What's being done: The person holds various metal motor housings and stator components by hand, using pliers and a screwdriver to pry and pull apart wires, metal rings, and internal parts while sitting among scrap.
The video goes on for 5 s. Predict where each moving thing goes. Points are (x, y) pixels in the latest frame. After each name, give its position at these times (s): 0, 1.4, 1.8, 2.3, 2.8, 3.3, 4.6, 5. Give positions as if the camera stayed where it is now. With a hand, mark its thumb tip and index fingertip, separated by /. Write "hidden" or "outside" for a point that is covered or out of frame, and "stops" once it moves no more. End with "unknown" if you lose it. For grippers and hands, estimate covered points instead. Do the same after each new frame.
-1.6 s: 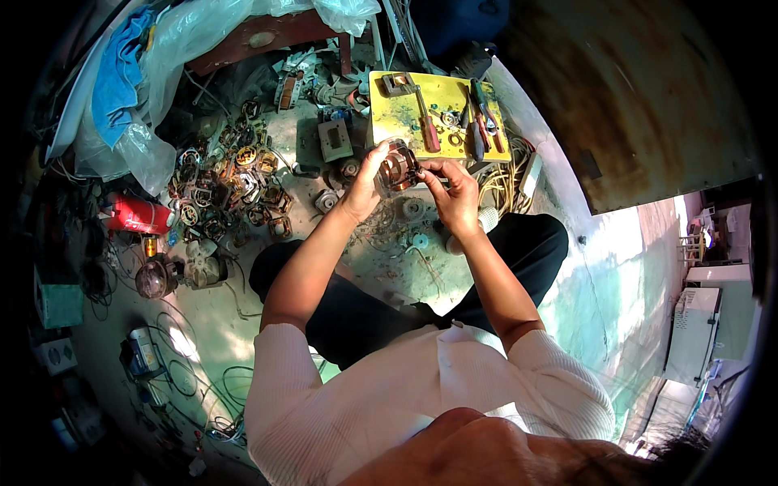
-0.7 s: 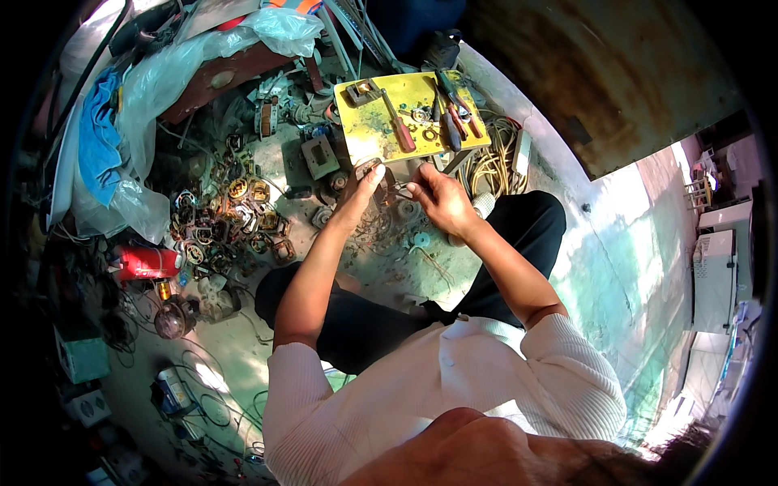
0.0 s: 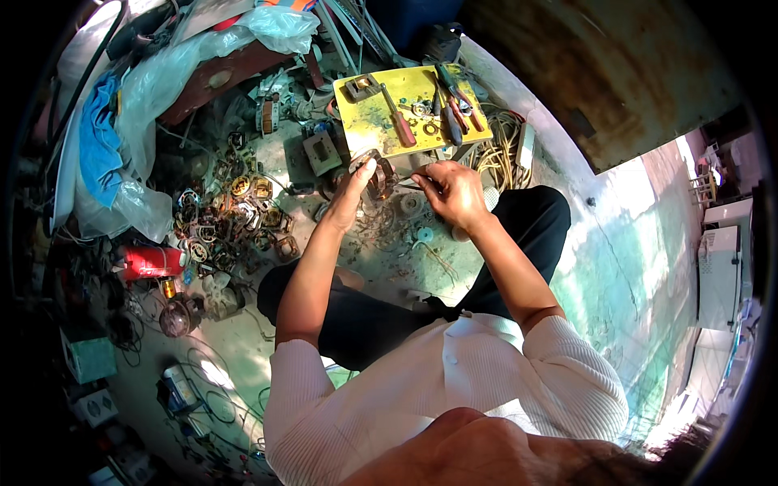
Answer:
square stator with copper windings: (378, 179) (358, 166) (348, 163) (299, 150) (279, 158) (284, 158) (336, 170) (348, 174)
small thin metal blade: (405, 181) (383, 186) (368, 188) (392, 192) (433, 189) (433, 202) (389, 193) (386, 183)
left hand: (366, 161)/(384, 155) (326, 148)/(366, 144) (322, 141)/(351, 142) (257, 138)/(302, 128) (234, 151)/(284, 133) (238, 150)/(289, 132) (292, 155)/(343, 138) (303, 148)/(358, 143)
right hand: (417, 178)/(427, 177) (390, 182)/(391, 188) (371, 196)/(381, 204) (398, 197)/(399, 200) (439, 182)/(434, 179) (437, 199)/(434, 198) (400, 193)/(402, 185) (379, 189)/(380, 178)

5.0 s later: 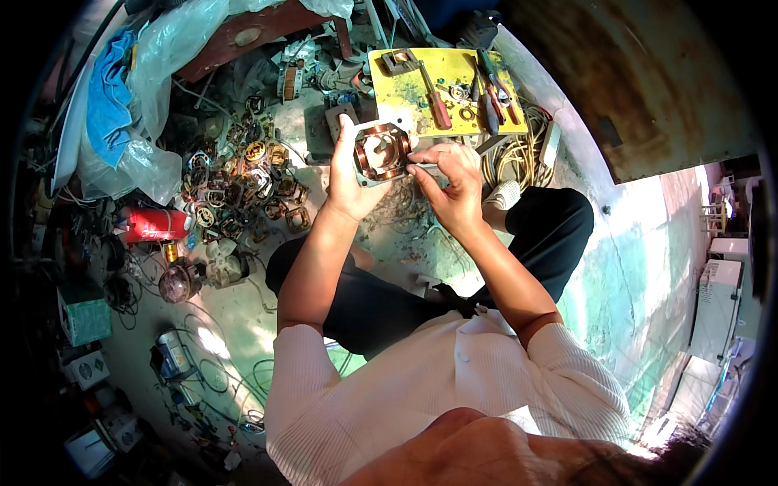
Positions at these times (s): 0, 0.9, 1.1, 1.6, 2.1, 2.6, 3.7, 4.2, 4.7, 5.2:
square stator with copper windings: (382, 151) (389, 157) (390, 158) (379, 148) (244, 167) (261, 221) hidden hidden hidden hidden
small thin metal blade: (422, 165) (423, 160) (428, 151) (450, 163) (460, 182) (452, 199) (435, 224) hidden hidden hidden
left hand: (335, 118)/(395, 119) (342, 118)/(407, 127) (346, 117)/(407, 127) (353, 115)/(390, 128) (219, 158)/(244, 151) (237, 225)/(257, 208) (260, 180)/(256, 183) (363, 106)/(359, 95) (328, 88)/(319, 79) (290, 91)/(268, 91)
right hand: (413, 171)/(416, 160) (421, 167)/(425, 162) (433, 151)/(436, 151) (453, 165)/(454, 166) (461, 188)/(461, 188) (456, 198)/(455, 197) (441, 219)/(442, 214) (513, 133)/(513, 125) (552, 65)/(556, 57) (510, 60)/(520, 48)

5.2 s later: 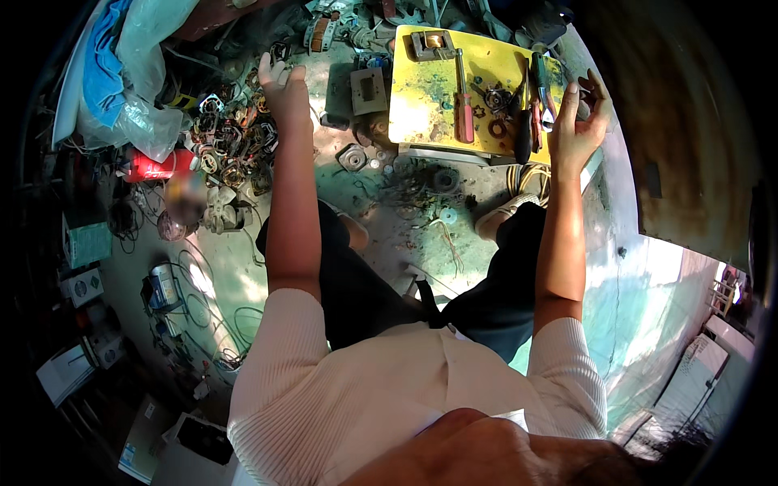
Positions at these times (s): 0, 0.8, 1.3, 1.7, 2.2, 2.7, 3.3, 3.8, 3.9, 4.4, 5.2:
dusty small motor with fan blades: (378, 129) (378, 129) (378, 129) (378, 129) (376, 130) (323, 132) (362, 226) (412, 240) (415, 242) (432, 235) (414, 212)
left hand: (296, 61)/(275, 55) (247, 84)/(249, 82) (261, 73)/(267, 66) (255, 71)/(264, 65) (235, 74)/(249, 65) (217, 86)/(231, 73) (334, 137)/(333, 133) (420, 206)/(420, 189) (423, 206)/(425, 189) (412, 198)/(399, 185) (371, 188)/(373, 189)
right hand: (571, 84)/(588, 73) (393, 194)/(395, 193) (398, 166)/(403, 164) (399, 164)/(403, 170) (386, 143)/(392, 145) (347, 108)/(351, 114) (389, 192)/(396, 193) (433, 209)/(437, 204) (434, 208)/(437, 202) (411, 199)/(421, 187) (495, 210)/(492, 211)

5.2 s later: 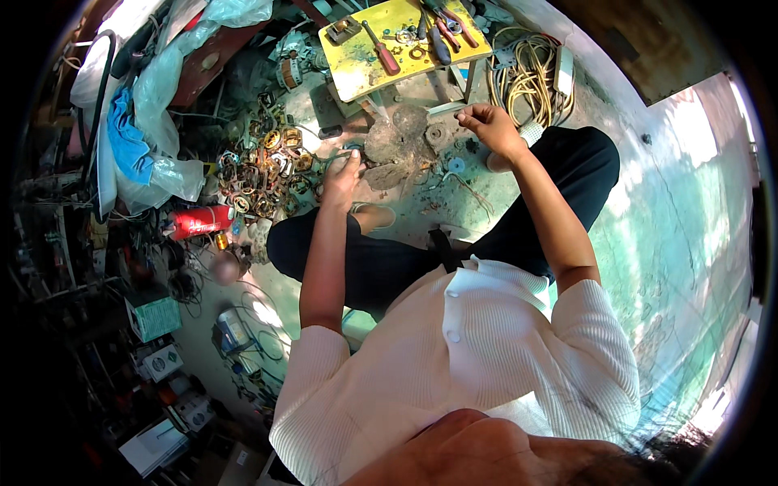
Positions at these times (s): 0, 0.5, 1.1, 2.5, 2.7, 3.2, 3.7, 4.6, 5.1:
dusty small motor with fan blades: (387, 146) (393, 152) (399, 144) (388, 131) (387, 135) (396, 145) (399, 144) (404, 150) (406, 156)
left hand: (353, 149)/(360, 153) (370, 142)/(363, 139) (382, 144)/(374, 143) (363, 123)/(353, 117) (365, 129)/(356, 122) (382, 146)/(375, 137) (383, 145)/(376, 147) (371, 152)/(372, 153) (372, 160)/(372, 156)
right hand: (457, 116)/(459, 121) (398, 134)/(412, 134) (411, 146)/(428, 146) (456, 171)/(468, 161) (457, 140)/(463, 135) (402, 145)/(417, 132) (412, 136)/(425, 130) (429, 146)/(432, 141) (439, 158)/(437, 147)

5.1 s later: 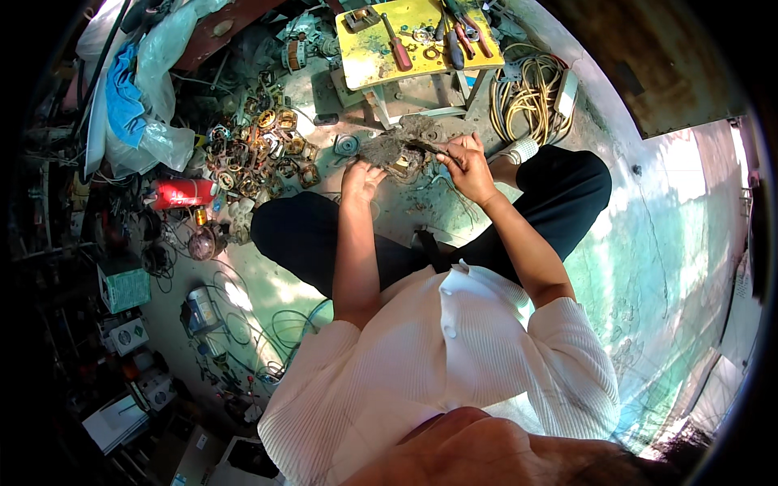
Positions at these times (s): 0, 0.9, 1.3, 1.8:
left hand: (368, 152)/(368, 148) (381, 143)/(377, 143) (396, 140)/(389, 138) (384, 149)/(381, 148)
right hand: (438, 159)/(437, 149) (404, 169)/(421, 152) (419, 157)/(430, 155) (426, 167)/(431, 160)

